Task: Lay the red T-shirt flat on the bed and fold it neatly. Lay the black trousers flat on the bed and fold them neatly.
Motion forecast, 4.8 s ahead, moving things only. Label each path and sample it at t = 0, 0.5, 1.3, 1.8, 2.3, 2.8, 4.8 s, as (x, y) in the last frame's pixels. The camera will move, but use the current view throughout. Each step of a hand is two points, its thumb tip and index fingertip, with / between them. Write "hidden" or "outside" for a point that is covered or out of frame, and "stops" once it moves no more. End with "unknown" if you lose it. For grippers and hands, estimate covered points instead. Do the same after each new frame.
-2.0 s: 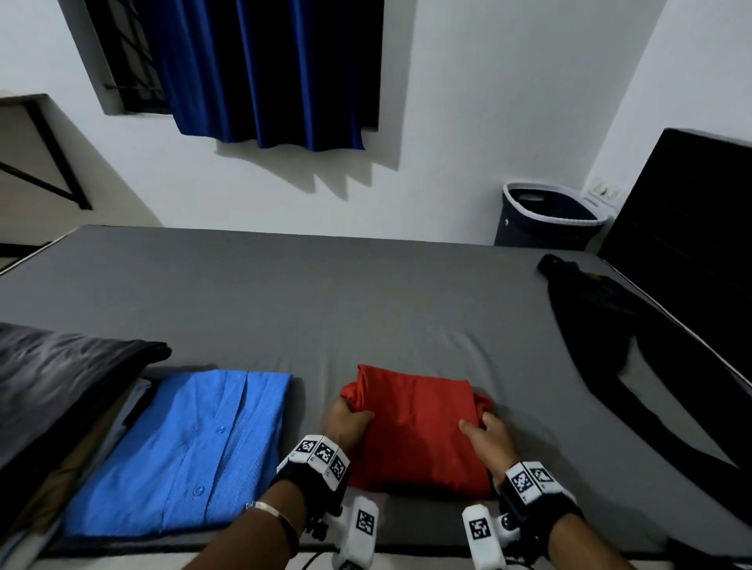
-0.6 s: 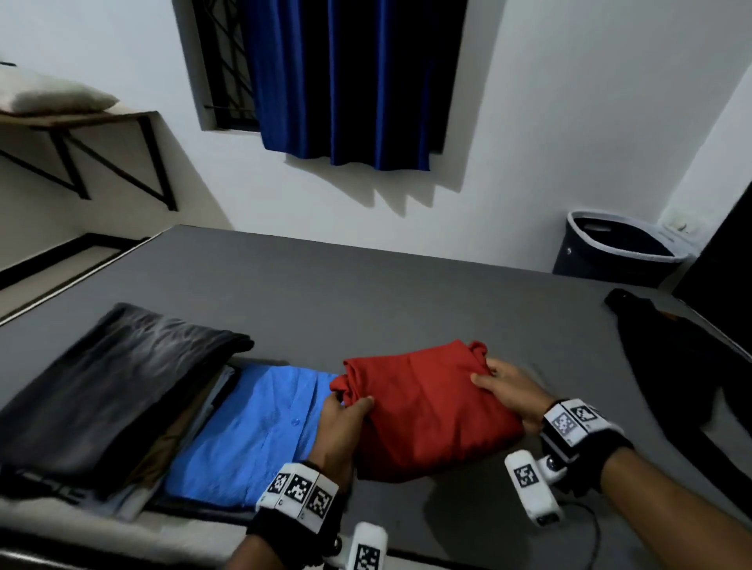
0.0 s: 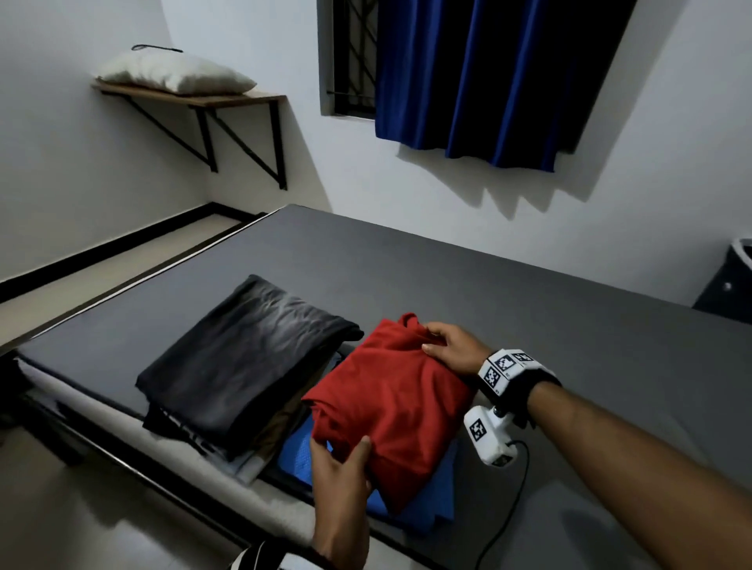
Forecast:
red T-shirt: (391, 407) (385, 430) (400, 401) stops
left hand: (370, 437)/(344, 410) (382, 468)/(343, 459) (414, 461)/(390, 433) (413, 460)/(389, 433) (514, 509)/(491, 475) outside outside
right hand: (422, 349)/(409, 336) (421, 387)/(429, 371) (405, 421)/(400, 382) (407, 423)/(405, 388) (600, 509)/(587, 478) outside outside

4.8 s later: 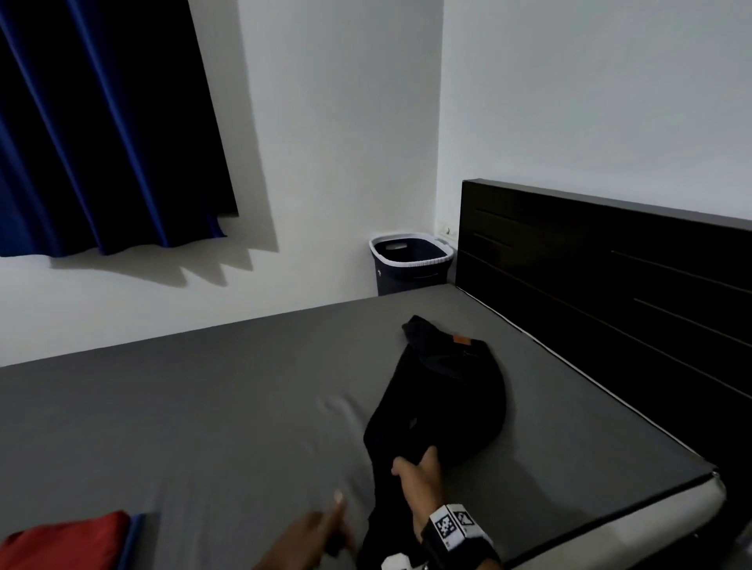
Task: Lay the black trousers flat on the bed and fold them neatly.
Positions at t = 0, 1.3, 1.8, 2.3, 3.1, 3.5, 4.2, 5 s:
black trousers: (435, 405) (363, 493) (377, 478) (372, 419) (326, 288) (257, 261) (251, 301) (251, 368)
left hand: (345, 487)/(352, 538) (303, 507)/(283, 470) (328, 495)/(336, 451) (306, 479)/(300, 473) (160, 269)/(167, 257) outside (41, 70)/outside (135, 101)/(130, 54)
right hand: (390, 472)/(414, 449) (415, 436)/(429, 413) (427, 417)/(427, 407) (372, 294)/(359, 278) (380, 86)/(380, 54) outside (295, 44)/(307, 35) (255, 313)/(313, 283)

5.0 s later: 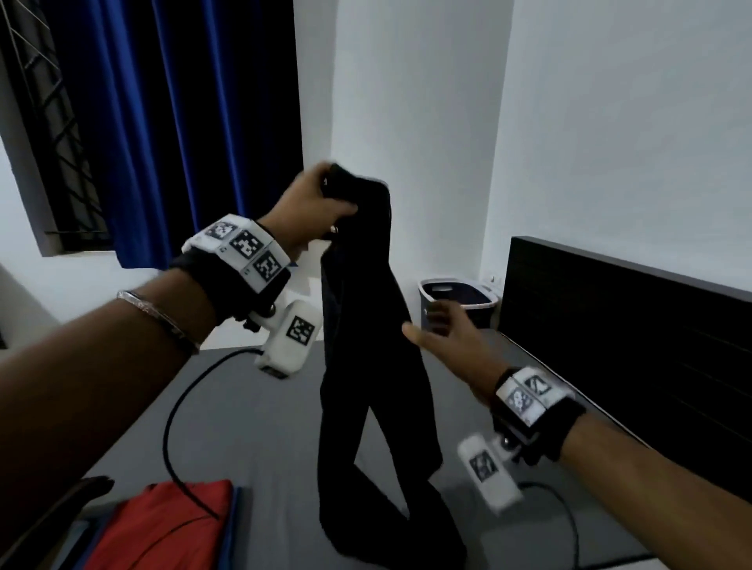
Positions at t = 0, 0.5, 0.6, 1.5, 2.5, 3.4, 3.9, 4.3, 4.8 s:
black trousers: (374, 370) (375, 303) (380, 293) (455, 407) (451, 484) (446, 481) (439, 463) (442, 470) (439, 475)
left hand: (351, 204)/(350, 178) (344, 113)/(343, 82) (338, 112)/(335, 81) (313, 382)/(316, 370) (298, 526)/(297, 530) (279, 489)/(286, 488) (264, 467)/(281, 465) (269, 474)/(286, 473) (269, 468)/(274, 468)
right hand: (401, 331)/(422, 316) (389, 447)/(369, 506) (410, 444)/(372, 501) (534, 447)/(520, 466) (512, 510)/(514, 518) (517, 509)/(518, 499) (536, 436)/(521, 435) unknown

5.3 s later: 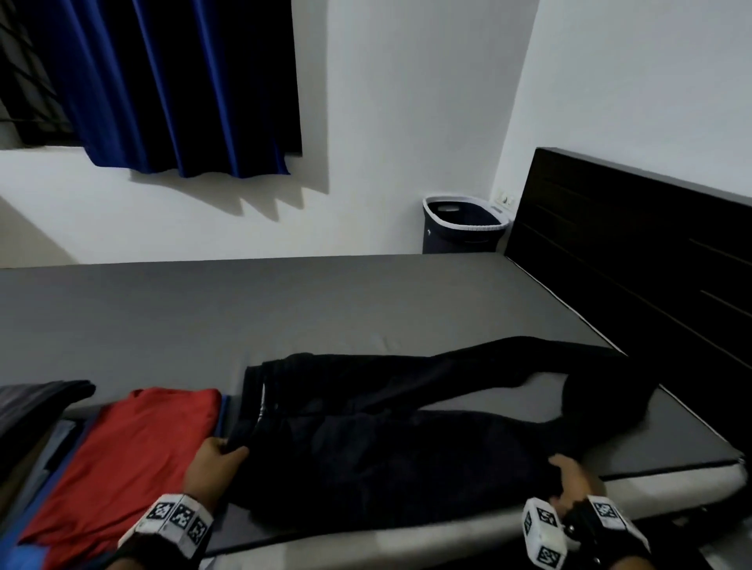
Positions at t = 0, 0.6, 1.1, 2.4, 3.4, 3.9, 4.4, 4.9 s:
black trousers: (423, 435) (406, 427) (400, 396) (409, 409) (417, 405) (403, 409) (401, 414) (408, 405)
left hand: (249, 452)/(241, 465) (292, 384)/(277, 377) (287, 333)/(290, 344) (292, 374)/(281, 396) (395, 451)/(382, 393) (399, 441)/(379, 398) (407, 435)/(376, 381) (399, 455)/(378, 386)
right hand: (545, 460)/(546, 473) (444, 432)/(457, 405) (384, 477)/(397, 410) (380, 478)/(398, 408) (379, 475)/(395, 408) (575, 389)/(580, 381) (624, 391)/(630, 403) (713, 373)/(723, 380)

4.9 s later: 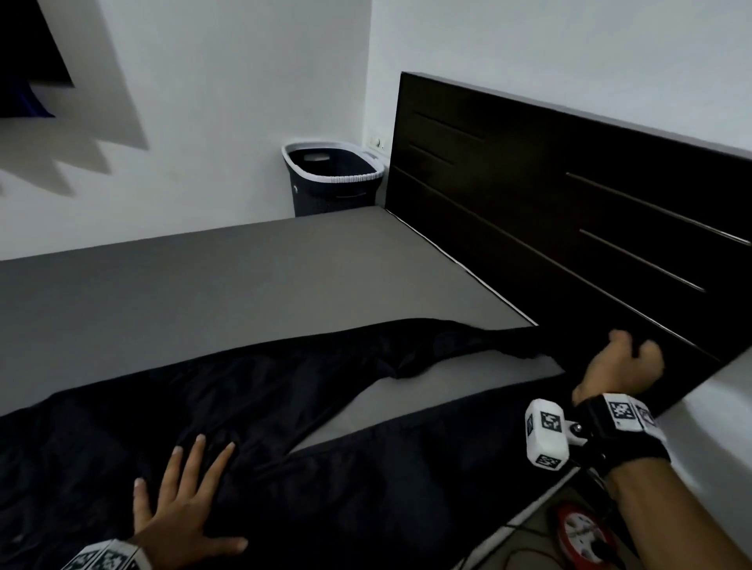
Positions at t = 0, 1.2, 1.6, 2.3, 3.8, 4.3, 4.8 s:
left hand: (259, 550)/(221, 440) (211, 481)/(235, 444) (202, 477)/(220, 443) (213, 470)/(223, 433) (208, 473)/(225, 433) (262, 545)/(237, 442) (260, 534)/(235, 436)
right hand: (613, 332)/(619, 335) (490, 306)/(493, 306) (456, 276)/(470, 254) (409, 300)/(422, 308) (500, 315)/(495, 317) (424, 325)/(424, 307) (397, 524)/(377, 463)

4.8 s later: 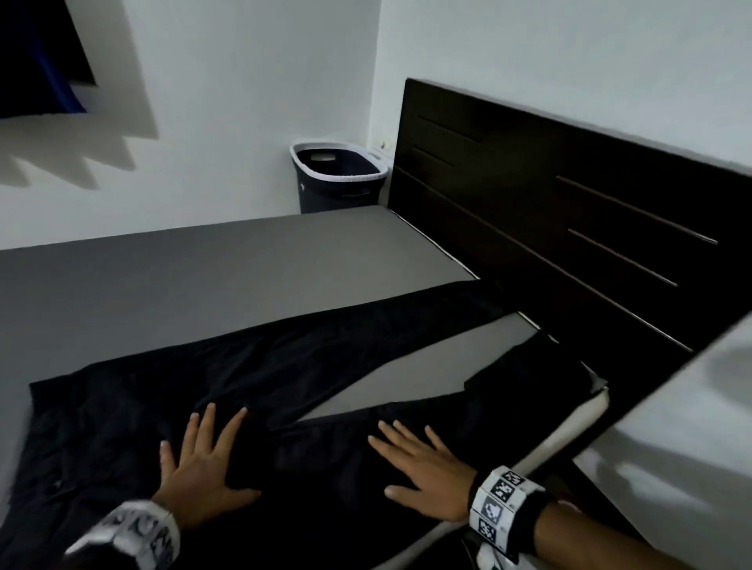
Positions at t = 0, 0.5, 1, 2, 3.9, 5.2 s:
left hand: (270, 490)/(248, 404) (306, 540)/(293, 458) (294, 491)/(300, 443) (267, 548)/(258, 479) unknown
right hand: (392, 485)/(376, 433) (514, 398)/(522, 371) (565, 376)/(581, 363) (460, 435)/(463, 400) unknown

